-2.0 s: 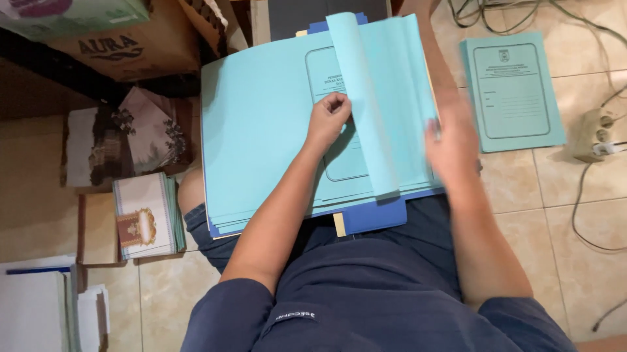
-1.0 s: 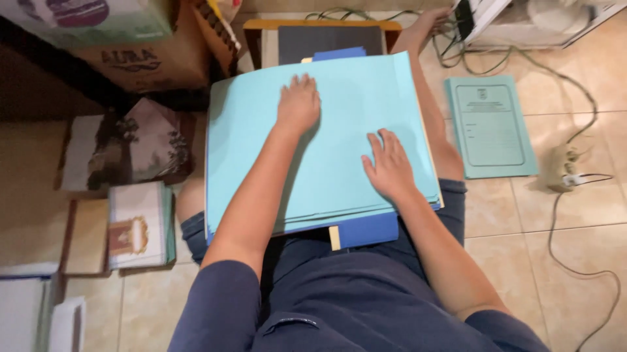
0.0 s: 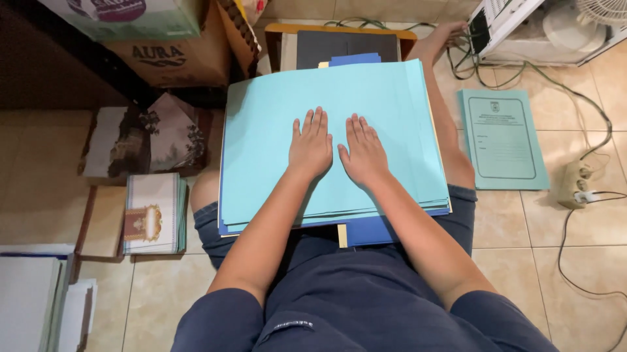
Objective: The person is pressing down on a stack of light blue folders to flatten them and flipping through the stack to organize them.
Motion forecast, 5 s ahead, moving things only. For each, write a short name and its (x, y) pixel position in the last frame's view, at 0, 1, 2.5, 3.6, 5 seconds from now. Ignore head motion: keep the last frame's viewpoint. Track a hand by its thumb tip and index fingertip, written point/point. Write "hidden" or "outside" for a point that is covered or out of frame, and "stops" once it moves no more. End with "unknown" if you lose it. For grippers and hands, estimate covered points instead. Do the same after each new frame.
left hand: (329, 135)/(323, 115) (323, 117)/(313, 97) (328, 123)/(321, 102) (347, 131)/(328, 107) (340, 128)/(321, 103)
right hand: (340, 145)/(349, 121) (344, 125)/(356, 102) (427, 165)/(437, 153) (385, 133)/(398, 111) (396, 152)/(412, 128)

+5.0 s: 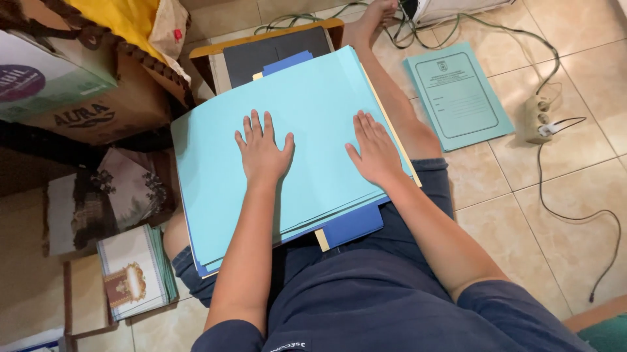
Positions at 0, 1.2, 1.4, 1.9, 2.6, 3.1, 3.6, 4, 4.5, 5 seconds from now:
right hand: (349, 144)/(358, 117) (336, 130)/(345, 102) (318, 86)/(329, 60) (349, 143)/(357, 116) (323, 81)/(332, 57) (346, 148)/(354, 120) (313, 83)/(325, 60) (339, 155)/(351, 127) (310, 72)/(322, 49) (343, 141)/(360, 115)

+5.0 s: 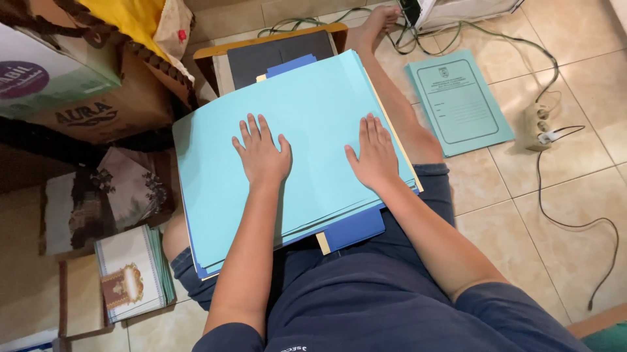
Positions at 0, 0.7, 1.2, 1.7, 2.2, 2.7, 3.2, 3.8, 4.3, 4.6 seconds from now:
left hand: (281, 138)/(261, 120) (279, 137)/(265, 120) (279, 137)/(263, 119) (272, 137)/(255, 119) (273, 137)/(251, 118) (275, 140)/(256, 122) (284, 159)/(273, 137) (295, 184)/(282, 158) (262, 106)/(248, 87) (275, 135)/(263, 115)
right hand: (347, 147)/(364, 122) (341, 110)/(356, 87) (311, 145)/(316, 115) (344, 134)/(351, 106) (325, 98)/(336, 71) (325, 117)/(340, 94) (326, 119)/(342, 95) (330, 121)/(344, 96) stops

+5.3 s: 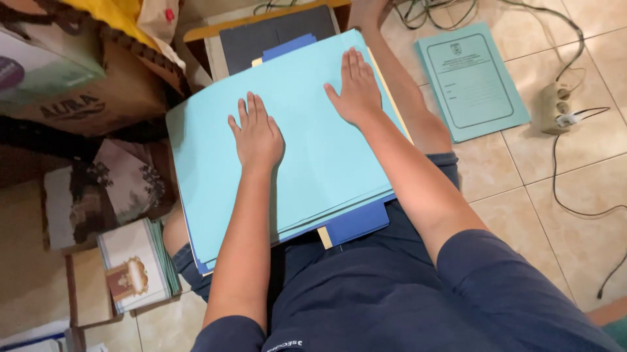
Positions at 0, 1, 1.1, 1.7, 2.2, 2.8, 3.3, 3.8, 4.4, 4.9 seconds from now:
light blue paper folder: (288, 142) (300, 145) (303, 144) (292, 144) (205, 180) stops
light blue paper folder: (473, 81) (480, 88) (482, 87) (475, 75) (322, 130) (330, 128) (330, 125) (327, 123) (325, 125) (331, 119)
left hand: (268, 119)/(257, 100) (273, 122)/(259, 101) (273, 121)/(259, 100) (269, 123)/(255, 100) (289, 124)/(273, 102) (280, 114)/(263, 100) (285, 120)/(268, 99) (291, 118)/(268, 100) (295, 121)/(266, 101) (278, 120)/(266, 101)
right hand: (326, 85)/(346, 56) (456, 139)/(473, 133) (459, 138)/(474, 134) (510, 59)/(510, 44) (310, 230)/(304, 203) (377, 154)/(396, 130) (384, 142)/(395, 121) (382, 139)/(391, 116) (383, 139)/(389, 120) (405, 99)/(386, 99)

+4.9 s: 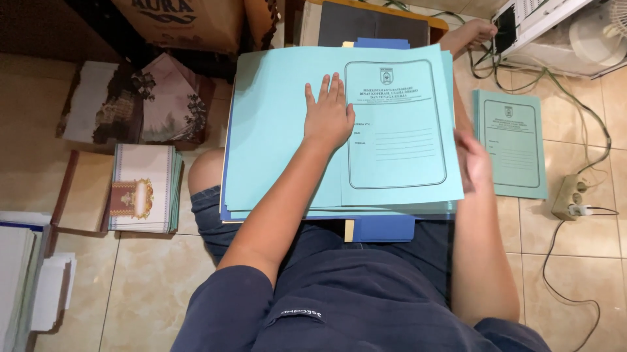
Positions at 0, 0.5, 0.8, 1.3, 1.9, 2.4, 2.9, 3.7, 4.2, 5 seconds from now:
light blue paper folder: (396, 126) (364, 129) (334, 130) (344, 137) (350, 132) (347, 128) (345, 129) (341, 134) (339, 132) (342, 129)
left hand: (349, 107)/(341, 86) (303, 88)/(306, 77) (173, 83)/(188, 61) (340, 88)/(333, 66) (346, 136)/(340, 111) (343, 121)/(334, 95) (342, 94)/(332, 68) (347, 107)/(343, 85) stops
right hand: (465, 136)/(446, 130) (340, 165)/(346, 127) (334, 171)/(348, 125) (356, 147)/(352, 122) (361, 141)/(368, 118) (361, 140)/(370, 117) (361, 143)/(371, 118) (421, 174)/(435, 148) (426, 174)/(446, 150) (446, 149)/(456, 132)

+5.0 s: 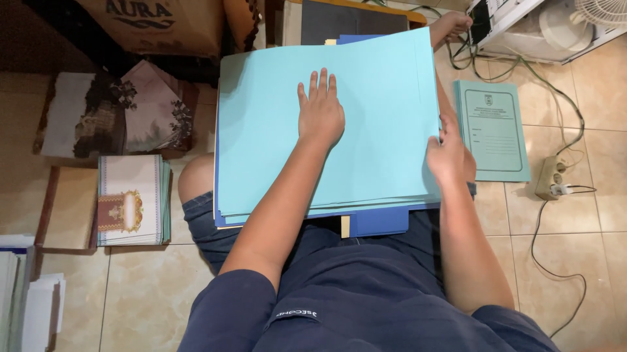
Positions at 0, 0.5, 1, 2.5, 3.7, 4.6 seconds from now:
left hand: (332, 101)/(331, 79) (340, 103)/(330, 79) (355, 112)/(328, 82) (349, 112)/(331, 81) (348, 103)/(332, 80) (340, 106)/(321, 80)
right hand: (433, 137)/(441, 119) (442, 147)/(447, 144) (384, 146)/(403, 125) (385, 69)/(400, 48) (390, 81)/(401, 60) (385, 75)/(400, 57)

